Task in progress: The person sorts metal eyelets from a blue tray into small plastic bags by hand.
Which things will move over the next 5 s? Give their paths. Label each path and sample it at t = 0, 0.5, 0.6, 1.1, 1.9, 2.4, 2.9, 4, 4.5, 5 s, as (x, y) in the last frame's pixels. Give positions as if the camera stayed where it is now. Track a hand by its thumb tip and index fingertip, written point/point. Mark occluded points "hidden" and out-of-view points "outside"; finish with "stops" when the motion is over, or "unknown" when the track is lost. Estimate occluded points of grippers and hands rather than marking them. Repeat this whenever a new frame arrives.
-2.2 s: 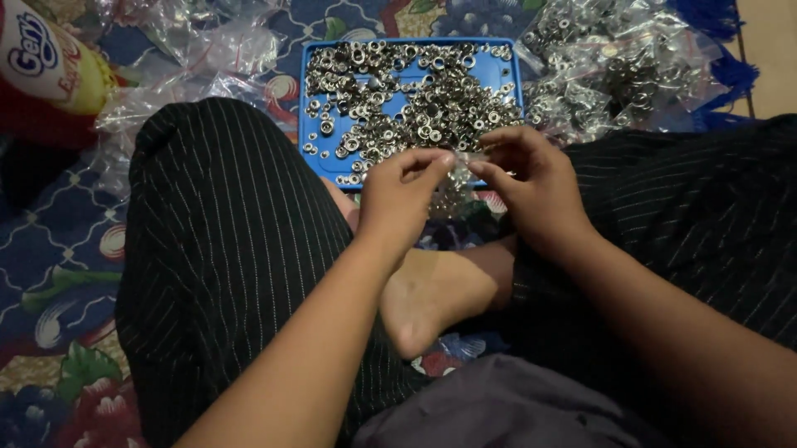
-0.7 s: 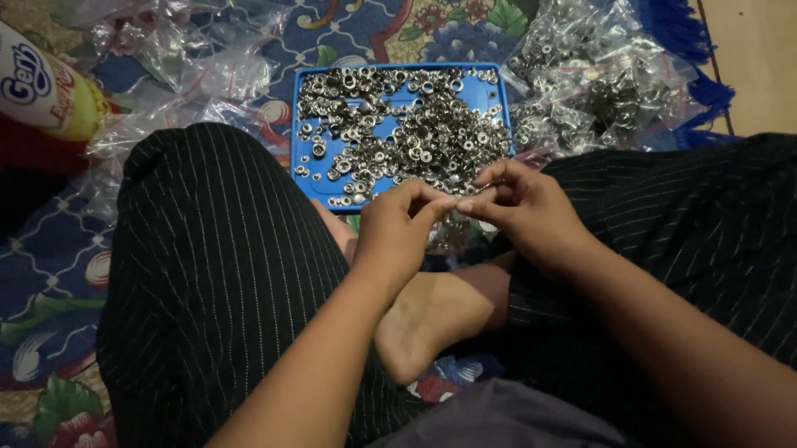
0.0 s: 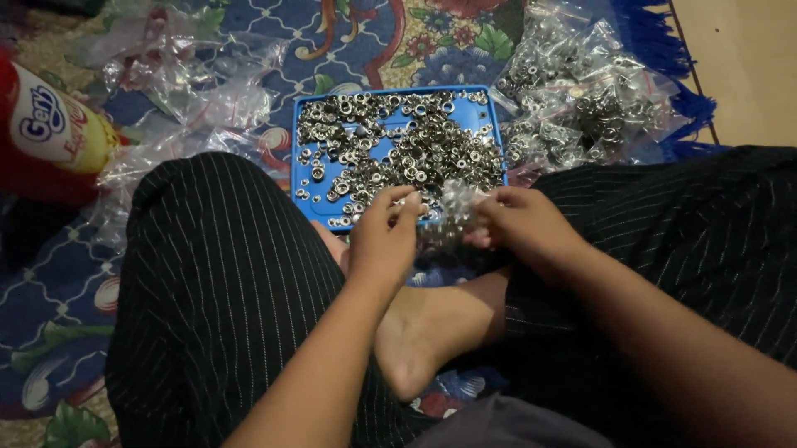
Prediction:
small clear plastic bag filled with eyelets: (453, 217) (568, 112) (568, 112) (568, 112) hidden hidden hidden hidden hidden hidden
small clear plastic zip bag: hidden hidden hidden hidden (243, 133) (424, 138) (450, 179) (465, 203) (465, 210) (446, 198)
left hand: (415, 200)/(415, 195) (408, 204)/(407, 198) (408, 203)/(407, 197) (338, 154)/(326, 144) (292, 136)/(262, 128) (408, 161)/(398, 140) (453, 208)/(448, 201) (454, 236)/(485, 160) (458, 237)/(469, 179) (448, 245)/(442, 160)
right hand: (476, 207)/(470, 209) (556, 135)/(583, 140) (510, 161)/(545, 144) (483, 207)/(479, 167) (474, 203)/(467, 174) (452, 194)/(452, 182) (454, 191)/(456, 185) (457, 204)/(455, 191) (451, 204)/(446, 201) (454, 209)/(454, 201)

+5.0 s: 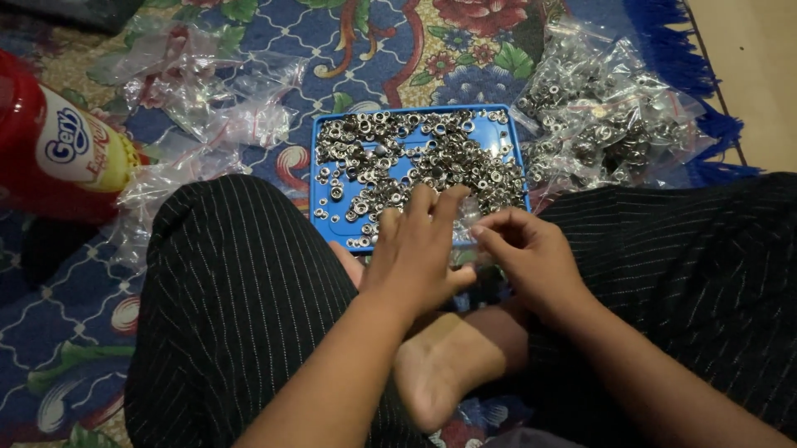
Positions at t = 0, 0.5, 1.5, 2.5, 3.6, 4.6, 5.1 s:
small clear plastic zip bag: (466, 227) (466, 225) (454, 219) stops
left hand: (468, 276)/(462, 189) (481, 268)/(460, 192) (471, 244)/(447, 189) (472, 232)/(439, 187) (466, 241)/(440, 187) stops
right hand: (474, 238)/(473, 229) (475, 234)/(474, 226) (489, 211)/(496, 203) (514, 213)/(518, 202) (469, 214)/(467, 197) (492, 217)/(494, 206) (479, 220)/(482, 206)

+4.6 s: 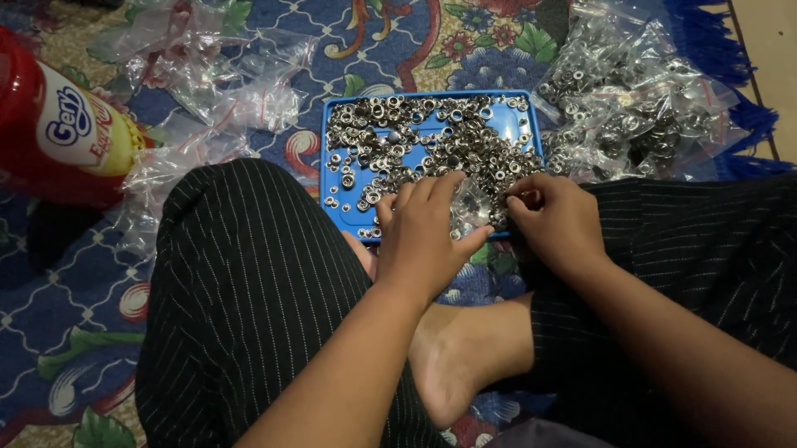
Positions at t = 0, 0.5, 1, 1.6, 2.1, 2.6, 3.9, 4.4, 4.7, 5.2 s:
right hand: (510, 208)/(512, 197) (497, 211)/(500, 196) (504, 202)/(508, 195) (483, 216)/(495, 214) (504, 200)/(516, 189) (504, 217)/(504, 205) (502, 225)/(501, 207) (499, 214)/(502, 204) (491, 201)/(493, 189) (515, 219)/(516, 202)

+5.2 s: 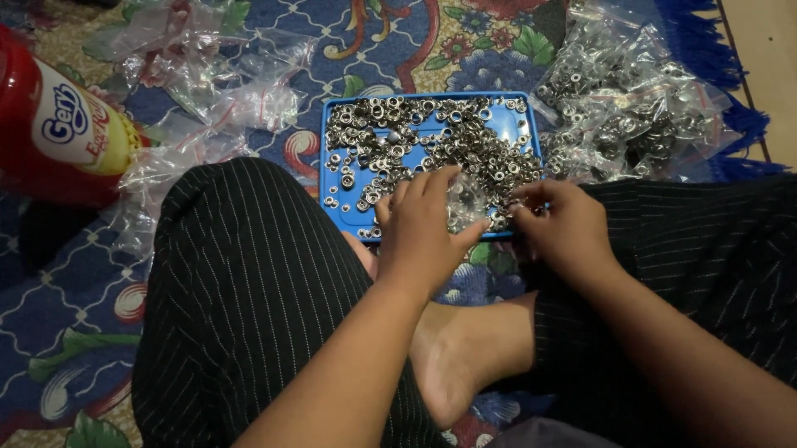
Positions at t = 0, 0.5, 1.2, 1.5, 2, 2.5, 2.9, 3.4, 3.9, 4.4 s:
right hand: (513, 220)/(514, 203) (500, 220)/(501, 208) (499, 197)/(498, 191) (503, 219)/(507, 208) (494, 227)/(497, 211) (493, 222)/(495, 213) (496, 208)/(503, 201) (506, 192)/(507, 187) (489, 231)/(489, 220) (492, 215)/(493, 204)

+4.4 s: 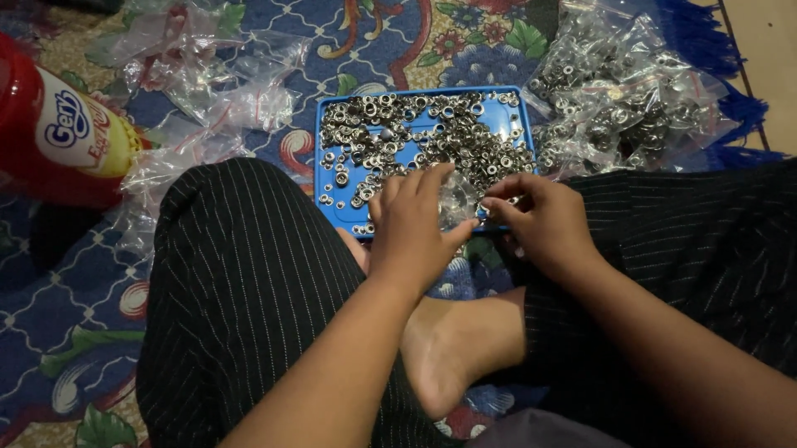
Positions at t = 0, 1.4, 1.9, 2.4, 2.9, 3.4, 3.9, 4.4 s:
right hand: (486, 210)/(488, 199) (492, 203)/(494, 197) (484, 202)/(483, 189) (485, 215)/(489, 206) (473, 209)/(471, 192) (500, 220)/(502, 204) (496, 212)/(498, 206) (475, 207)/(476, 194)

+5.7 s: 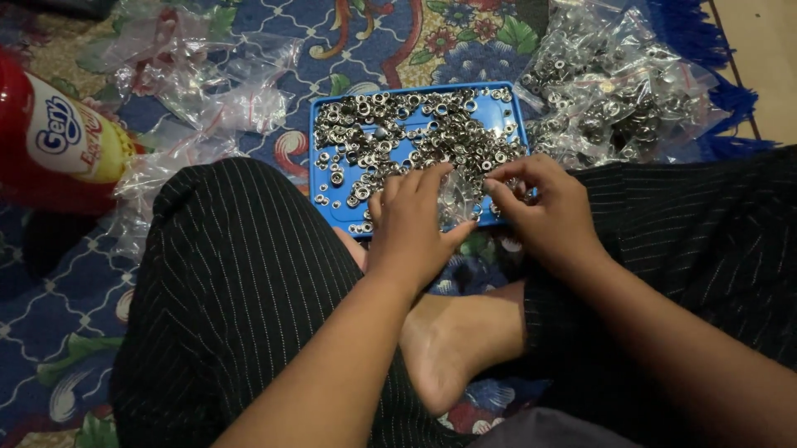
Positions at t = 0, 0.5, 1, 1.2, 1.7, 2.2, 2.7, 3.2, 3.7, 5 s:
right hand: (491, 191)/(492, 179) (508, 205)/(517, 190) (507, 201)/(508, 197) (497, 195)/(500, 189) (512, 185)/(518, 178) (493, 199)/(500, 185) (492, 194)/(498, 184) (489, 208)/(496, 196) (487, 201)/(488, 188) (491, 196)/(490, 185)

